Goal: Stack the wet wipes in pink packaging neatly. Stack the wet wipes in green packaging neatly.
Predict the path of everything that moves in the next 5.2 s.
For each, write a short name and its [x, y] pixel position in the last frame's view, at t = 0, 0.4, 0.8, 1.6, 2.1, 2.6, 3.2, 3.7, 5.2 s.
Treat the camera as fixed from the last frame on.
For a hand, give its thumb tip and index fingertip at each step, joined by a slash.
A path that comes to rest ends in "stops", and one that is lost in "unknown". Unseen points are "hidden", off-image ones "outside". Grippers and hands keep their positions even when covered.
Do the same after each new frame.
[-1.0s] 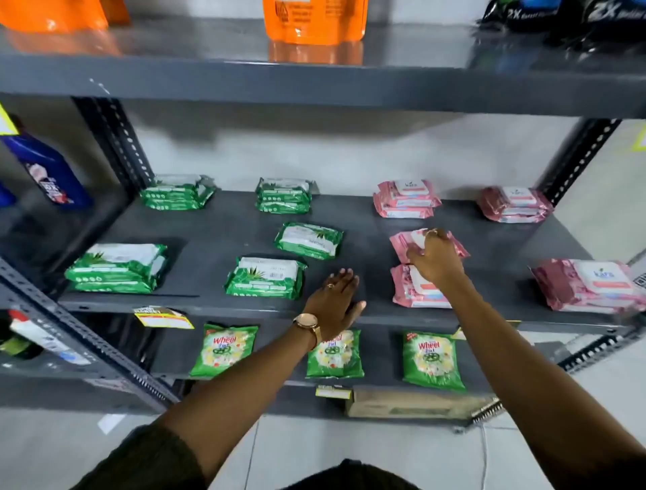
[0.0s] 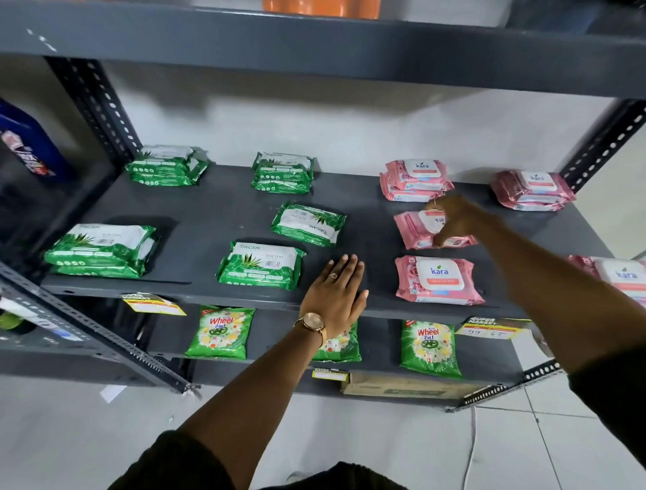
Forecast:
pink wet wipes pack: [432, 228] [436, 246] [442, 268] [440, 265] [434, 266] [434, 264] [442, 263] stops
green wet wipes pack: [309, 224] [309, 224] [309, 224] [309, 224] [309, 224] [309, 224] [299, 222] [276, 217] [254, 257]
left hand: [364, 290]/[358, 264] [364, 291]/[358, 264] [364, 291]/[357, 265] [365, 291]/[358, 265] [364, 292]/[357, 266] [359, 302]/[353, 265] [199, 265]/[198, 247] [206, 267]/[202, 239] [206, 265]/[203, 238]
right hand: [436, 251]/[430, 211] [437, 273]/[431, 233] [442, 292]/[440, 236] [471, 266]/[421, 241] [445, 286]/[445, 245] [422, 272]/[431, 238] [299, 242]/[318, 212] [271, 232]/[287, 194] [253, 275]/[261, 237]

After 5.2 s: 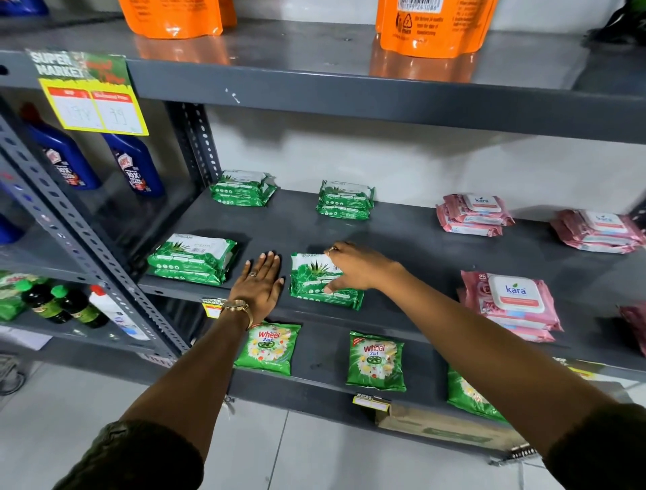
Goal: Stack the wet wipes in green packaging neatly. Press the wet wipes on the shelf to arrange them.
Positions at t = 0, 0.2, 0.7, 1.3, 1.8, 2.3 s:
left hand: [280, 278]/[276, 253] [281, 278]/[276, 253] [280, 279]/[276, 253] [295, 241]/[295, 231] [356, 277]/[344, 247] [355, 282]/[345, 252]
right hand: [327, 291]/[332, 256] [323, 291]/[332, 259] [320, 290]/[337, 262] [376, 265]/[392, 232] [489, 279]/[513, 259] [488, 279]/[506, 263]

